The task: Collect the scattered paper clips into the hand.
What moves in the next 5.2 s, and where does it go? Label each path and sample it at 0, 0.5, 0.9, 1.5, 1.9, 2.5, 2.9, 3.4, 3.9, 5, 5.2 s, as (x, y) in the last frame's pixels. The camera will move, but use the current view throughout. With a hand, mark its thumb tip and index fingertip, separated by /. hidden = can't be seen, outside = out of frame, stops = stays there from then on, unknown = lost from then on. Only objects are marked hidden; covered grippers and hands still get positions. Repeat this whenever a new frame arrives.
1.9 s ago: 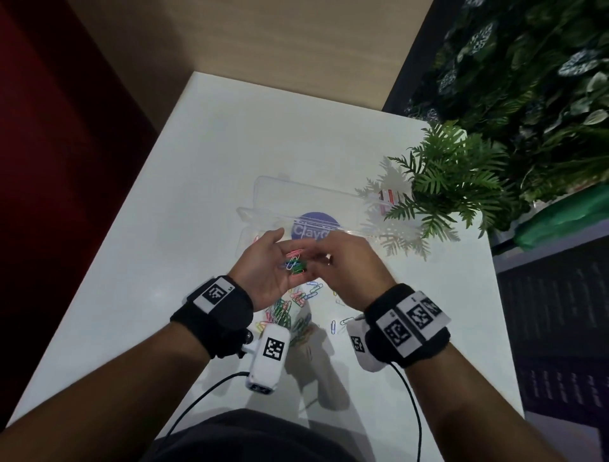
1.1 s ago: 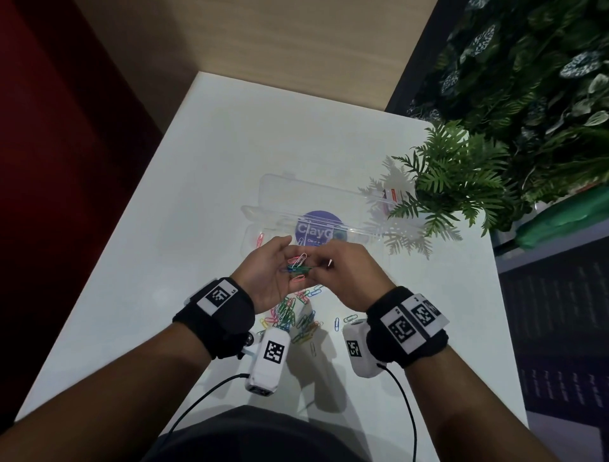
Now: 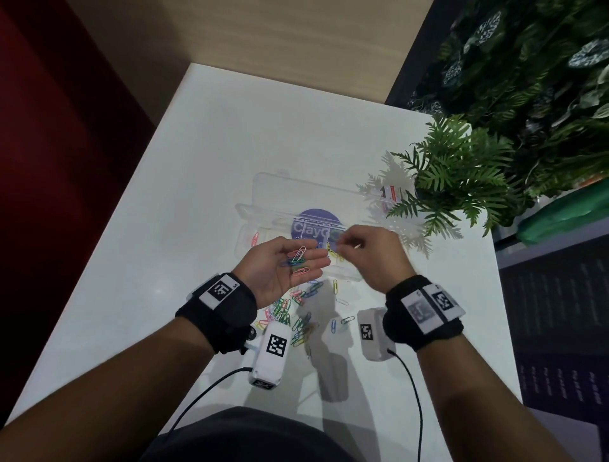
left hand: (298, 245)/(319, 247) (303, 253)/(322, 253) (299, 254)/(313, 258) (298, 252)/(315, 258) (301, 256)/(314, 261) (318, 258)/(318, 260) (314, 260)/(314, 259) (317, 262)/(315, 259) (320, 262)/(322, 270) (303, 245)/(306, 249) (306, 248)/(309, 253)
right hand: (338, 247)/(336, 248) (301, 263)/(298, 262) (304, 268)/(301, 270) (311, 273)/(303, 274) (312, 277)/(303, 277) (327, 267)/(327, 263) (328, 263)/(337, 260) (319, 261)/(328, 261) (325, 261)/(331, 259) (375, 255)/(366, 257) (361, 245)/(358, 243)

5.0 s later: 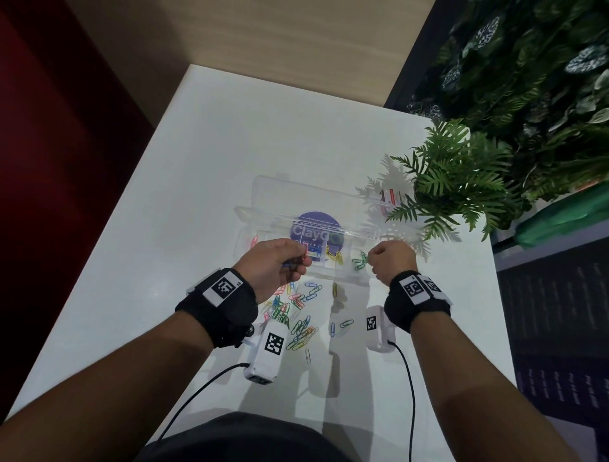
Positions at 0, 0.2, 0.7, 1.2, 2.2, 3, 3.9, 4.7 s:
small bunch of colored paper clips: (291, 266) (291, 266) (292, 266) (279, 272) (218, 267) (230, 270) hidden hidden
left hand: (303, 249)/(306, 254) (306, 253)/(309, 258) (291, 229)/(319, 257) (289, 261)/(308, 261) (208, 274)/(232, 250) (228, 255)/(249, 249) (244, 227)/(284, 247) (250, 280)/(264, 260)
right hand: (374, 259)/(366, 261) (360, 249)/(357, 248) (324, 253)/(323, 253) (295, 265)/(289, 267) (251, 229)/(252, 227) (284, 236)/(286, 237) (265, 269)/(254, 271) (335, 286)/(337, 287)

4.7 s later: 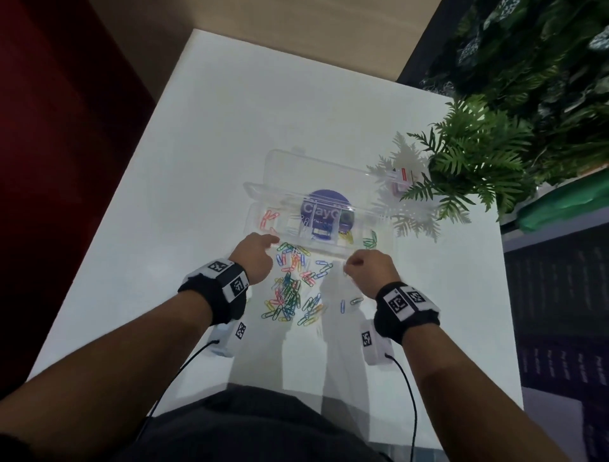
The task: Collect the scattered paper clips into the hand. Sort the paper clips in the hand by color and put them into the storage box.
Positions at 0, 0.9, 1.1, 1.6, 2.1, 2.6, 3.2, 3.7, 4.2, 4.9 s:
pile of colored paper clips: (292, 284) (289, 296) (296, 296) (285, 294) (287, 286) (291, 304) stops
large bunch of colored paper clips: hidden hidden hidden hidden hidden (300, 277) (284, 271) (282, 262) (281, 263) (277, 269)
left hand: (263, 257)/(276, 237) (258, 323)/(258, 269) (251, 332)/(256, 276) (280, 297)/(279, 281) (279, 289)/(279, 275) (284, 262)/(290, 266) (296, 246)/(324, 246) (286, 242)/(318, 250) (285, 244)/(316, 249) (286, 249)/(304, 257)
right hand: (347, 265)/(348, 266) (302, 310)/(302, 273) (317, 327)/(320, 274) (291, 302)/(282, 277) (278, 290)/(285, 291) (314, 287)/(309, 283) (287, 283)/(271, 265) (305, 260)/(295, 248) (316, 250)/(309, 246) (299, 258)/(295, 254)

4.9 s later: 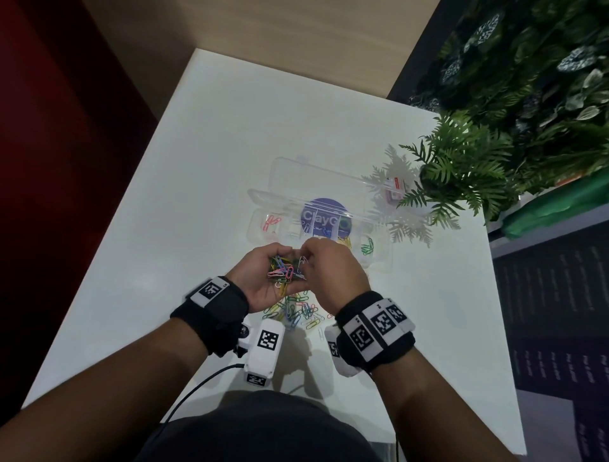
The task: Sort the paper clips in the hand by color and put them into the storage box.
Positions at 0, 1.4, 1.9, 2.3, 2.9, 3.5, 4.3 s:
large bunch of colored paper clips: (285, 270) (262, 259) (254, 255) (262, 257) (274, 263) (270, 255) (271, 259)
left hand: (292, 251)/(310, 257) (269, 241)/(293, 242) (261, 236)/(285, 237) (273, 241)/(300, 241) (283, 242)/(309, 244) (276, 234)/(303, 237) (276, 238)/(306, 239)
right hand: (305, 259)/(300, 255) (317, 240)/(323, 240) (298, 218)/(304, 218) (290, 235)/(282, 247) (304, 254)/(302, 245) (320, 220)/(317, 220) (298, 256)/(288, 255)

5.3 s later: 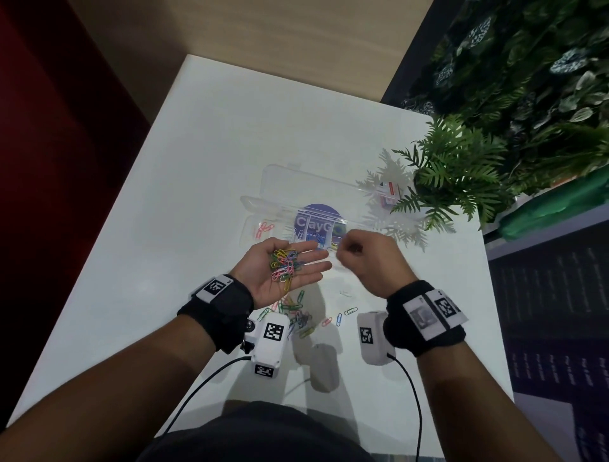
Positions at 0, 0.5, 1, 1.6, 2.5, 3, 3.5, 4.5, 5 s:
large bunch of colored paper clips: (284, 265) (289, 258) (295, 266) (296, 274) (283, 257) (287, 254) (284, 255) (289, 256) (275, 252)
left hand: (292, 246)/(321, 249) (298, 239)/(324, 239) (285, 224)/(332, 244) (289, 229)/(334, 260) (286, 228)/(315, 239) (289, 230)/(321, 232) (287, 231)/(315, 237) (286, 230)/(318, 238) (276, 226)/(306, 232)
right hand: (340, 252)/(338, 257) (373, 245)/(367, 248) (314, 245)/(309, 244) (304, 253)/(304, 252) (354, 236)/(350, 233) (305, 254)/(299, 251) (297, 259)/(291, 258) (313, 231)/(313, 231) (342, 236)/(341, 239)

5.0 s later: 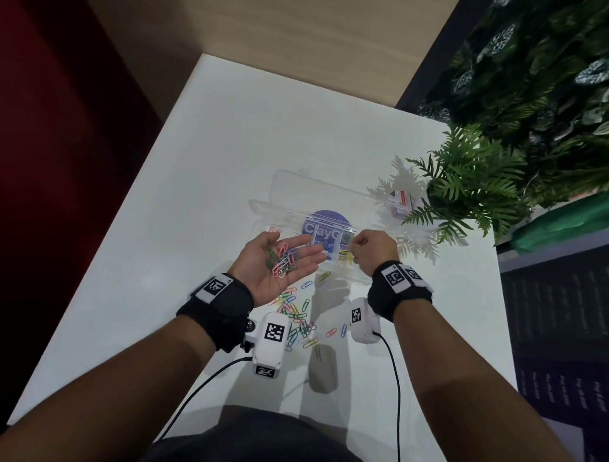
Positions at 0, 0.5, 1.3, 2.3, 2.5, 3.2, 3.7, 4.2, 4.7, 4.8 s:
large bunch of colored paper clips: (282, 261) (293, 268) (294, 277) (277, 273) (268, 271) (277, 267) (282, 274) (280, 269) (280, 262) (280, 261)
left hand: (284, 234)/(314, 241) (296, 239)/(327, 250) (299, 253)/(329, 262) (290, 252)/(318, 254) (278, 249)/(306, 251) (283, 247)/(310, 248) (281, 242)/(317, 255) (268, 230)/(313, 255) (270, 228)/(319, 253) (272, 229)/(318, 254)
right hand: (350, 245)/(350, 249) (311, 258)/(301, 250) (320, 276)/(305, 272) (331, 251)/(333, 251) (336, 238)/(338, 240) (297, 265)/(290, 256) (312, 261)/(298, 258) (282, 270)/(281, 266) (287, 268)/(277, 266) (287, 267)/(277, 267)

